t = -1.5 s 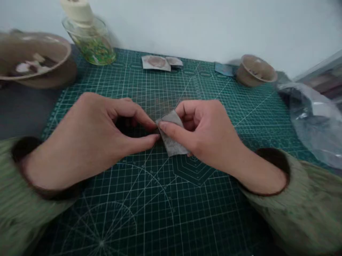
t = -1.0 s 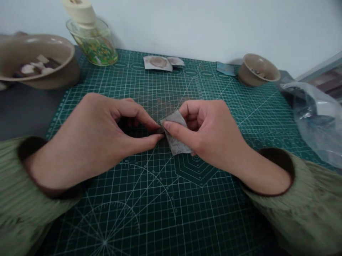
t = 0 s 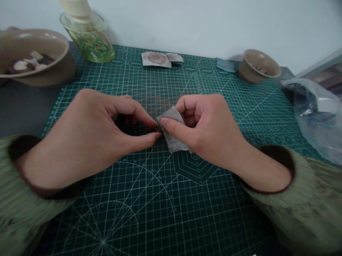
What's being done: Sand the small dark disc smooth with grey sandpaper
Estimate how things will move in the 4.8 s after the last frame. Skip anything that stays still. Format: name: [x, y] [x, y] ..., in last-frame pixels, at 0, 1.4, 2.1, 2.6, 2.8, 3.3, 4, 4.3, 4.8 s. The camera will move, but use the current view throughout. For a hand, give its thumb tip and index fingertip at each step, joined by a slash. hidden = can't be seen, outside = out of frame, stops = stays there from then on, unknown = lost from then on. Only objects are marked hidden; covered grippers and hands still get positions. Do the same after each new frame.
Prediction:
grey sandpaper piece: [174, 131] [173, 133] [173, 130] [171, 129] [175, 131] [174, 130] [177, 138] [174, 133] [175, 132]

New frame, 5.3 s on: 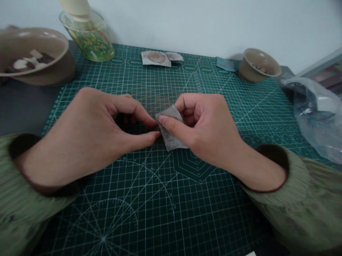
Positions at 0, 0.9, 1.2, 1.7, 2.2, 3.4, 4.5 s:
small dark disc: [157, 129] [159, 129] [156, 129] [152, 128] [153, 136] [149, 138] [150, 137]
grey sandpaper piece: [172, 129] [194, 113] [189, 100] [176, 128] [174, 127] [163, 139] [165, 140]
left hand: [159, 130]/[153, 133] [159, 132]/[154, 131] [156, 132]/[153, 132] [147, 133]/[149, 130] [146, 140]/[153, 138] [144, 139]/[147, 140] [145, 137]/[147, 140]
right hand: [139, 125]/[175, 131] [153, 102]/[198, 116] [136, 81]/[192, 108] [130, 124]/[177, 126] [135, 121]/[177, 127] [124, 133]/[167, 137] [127, 134]/[167, 138]

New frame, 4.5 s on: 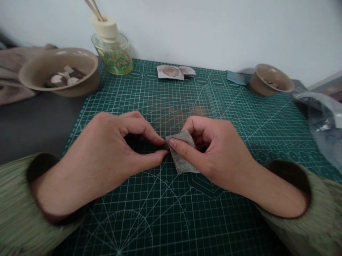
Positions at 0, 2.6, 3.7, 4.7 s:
small dark disc: [165, 146] [171, 141] stops
grey sandpaper piece: [183, 152] [189, 146] [190, 143] [191, 148]
left hand: [161, 146]/[162, 149] [172, 139]/[163, 141] [174, 134]/[166, 142] [176, 135]/[167, 143]
right hand: [147, 144]/[184, 150] [172, 136]/[193, 146] [173, 137]/[194, 144] [171, 139]/[195, 145]

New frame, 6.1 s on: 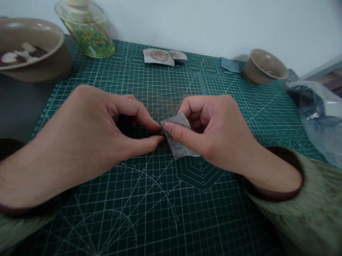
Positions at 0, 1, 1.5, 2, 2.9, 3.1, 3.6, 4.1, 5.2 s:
grey sandpaper piece: [180, 137] [182, 142] [179, 135] [185, 146] [202, 118] [202, 118] [194, 125] [191, 128] [178, 138]
left hand: [164, 126]/[152, 135] [162, 133]/[150, 134] [162, 129]/[150, 134] [162, 138]/[153, 131] [159, 132]/[155, 129] [157, 131]/[159, 128] [153, 135]/[161, 132] [153, 137]/[157, 136] [151, 134]/[154, 136]
right hand: [158, 132]/[185, 137] [158, 135]/[187, 137] [156, 140]/[188, 136] [167, 141]/[195, 144] [153, 113]/[203, 118] [153, 115]/[203, 119] [149, 122]/[198, 123] [151, 124]/[197, 127] [132, 131]/[179, 136]

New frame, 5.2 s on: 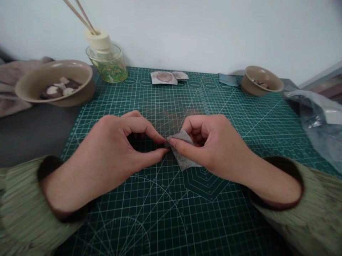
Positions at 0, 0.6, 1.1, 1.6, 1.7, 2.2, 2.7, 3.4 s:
small dark disc: [167, 145] [170, 144] [174, 152] [168, 142] [166, 142] [168, 146] stops
grey sandpaper piece: [184, 150] [190, 145] [193, 143] [195, 138] [194, 138] [190, 144] [184, 151] [182, 150]
left hand: [160, 146]/[162, 147] [164, 146]/[168, 146] [171, 151]/[177, 157] [159, 143]/[165, 143] [160, 144]/[165, 144] [162, 148]/[167, 148] [162, 147]/[163, 150] [163, 147]/[167, 150]
right hand: [146, 145]/[185, 148] [164, 138]/[189, 144] [157, 135]/[193, 141] [159, 128]/[196, 136] [159, 127]/[196, 135] [158, 139]/[190, 142] [156, 143]/[185, 148] [148, 148]/[187, 150]

